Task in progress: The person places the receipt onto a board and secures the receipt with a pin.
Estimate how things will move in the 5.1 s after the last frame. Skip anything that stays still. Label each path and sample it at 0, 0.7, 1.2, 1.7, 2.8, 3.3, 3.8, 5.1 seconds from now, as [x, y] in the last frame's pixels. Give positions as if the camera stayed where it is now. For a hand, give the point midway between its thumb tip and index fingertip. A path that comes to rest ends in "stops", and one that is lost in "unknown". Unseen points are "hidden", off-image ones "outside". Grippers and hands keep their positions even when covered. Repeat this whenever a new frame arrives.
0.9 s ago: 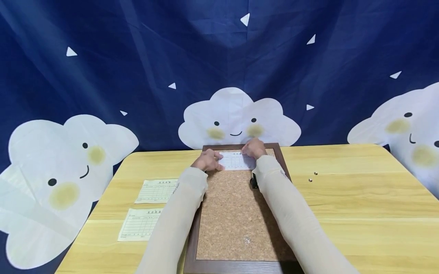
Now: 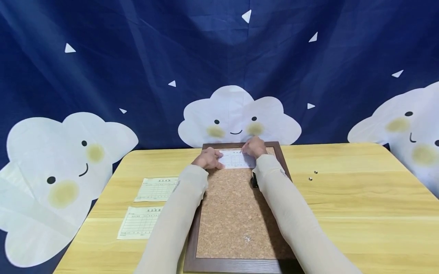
left hand: [222, 161] [222, 161] [224, 160] [223, 157] [221, 158] [218, 164] [213, 165] [200, 171]
right hand: [243, 151] [244, 152] [245, 151] [246, 151] [254, 156] [258, 160] [263, 162] [273, 172]

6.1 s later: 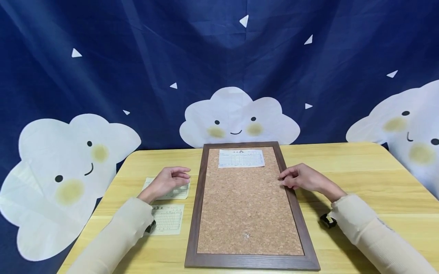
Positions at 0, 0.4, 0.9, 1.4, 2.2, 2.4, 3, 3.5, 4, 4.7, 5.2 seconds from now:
pale yellow receipt: [171, 193] [171, 193] [171, 193] [171, 193] [165, 187] [165, 187] [166, 187] [167, 187] [166, 184] [169, 177] [176, 175]
left hand: [187, 177] [180, 180] [167, 182] [154, 182] [145, 187] [145, 188] [146, 187] [148, 187] [145, 181] [148, 176] [154, 174]
right hand: [281, 181] [283, 187] [284, 188] stops

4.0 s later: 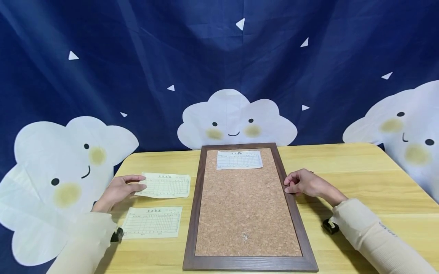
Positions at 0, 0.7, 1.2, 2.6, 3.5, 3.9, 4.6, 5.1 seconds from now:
pale yellow receipt: [164, 186] [168, 179] [175, 177] [185, 174] [189, 173] [190, 173] [195, 172] [199, 171]
left hand: [143, 183] [145, 178] [152, 176] [163, 173] [166, 172] [168, 172] [172, 172] [176, 172]
right hand: [285, 191] [285, 190] [285, 190] [271, 179] [253, 178] [248, 176] [240, 176] [236, 176]

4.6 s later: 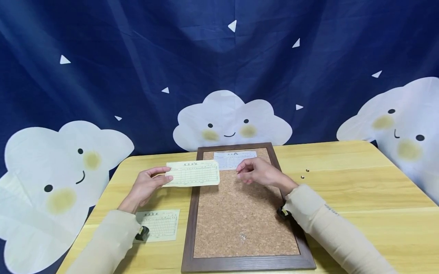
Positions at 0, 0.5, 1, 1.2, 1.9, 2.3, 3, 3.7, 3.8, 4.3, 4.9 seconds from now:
pale yellow receipt: [191, 174] [196, 173] [198, 173] [200, 174] [204, 174] [208, 174] [216, 172] [222, 171] [223, 171] [229, 170] [233, 172]
left hand: [169, 174] [173, 174] [175, 174] [176, 175] [180, 174] [183, 175] [192, 173] [198, 172] [199, 171] [205, 170] [210, 172]
right hand: [237, 176] [233, 177] [229, 176] [229, 177] [228, 175] [232, 175] [240, 172] [247, 172] [248, 172] [253, 171] [257, 170]

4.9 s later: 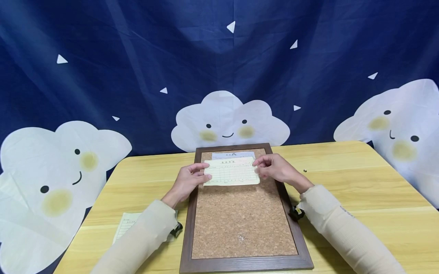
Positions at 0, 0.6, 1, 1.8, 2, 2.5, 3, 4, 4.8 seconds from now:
pale yellow receipt: [232, 172] [233, 173] [234, 175] [234, 177] [235, 177] [236, 179] stops
left hand: [209, 172] [211, 174] [211, 175] [211, 177] [212, 178] [213, 179] [213, 180] [214, 182] [214, 184]
right hand: [255, 170] [254, 171] [255, 171] [255, 173] [255, 173] [256, 176] [256, 177] stops

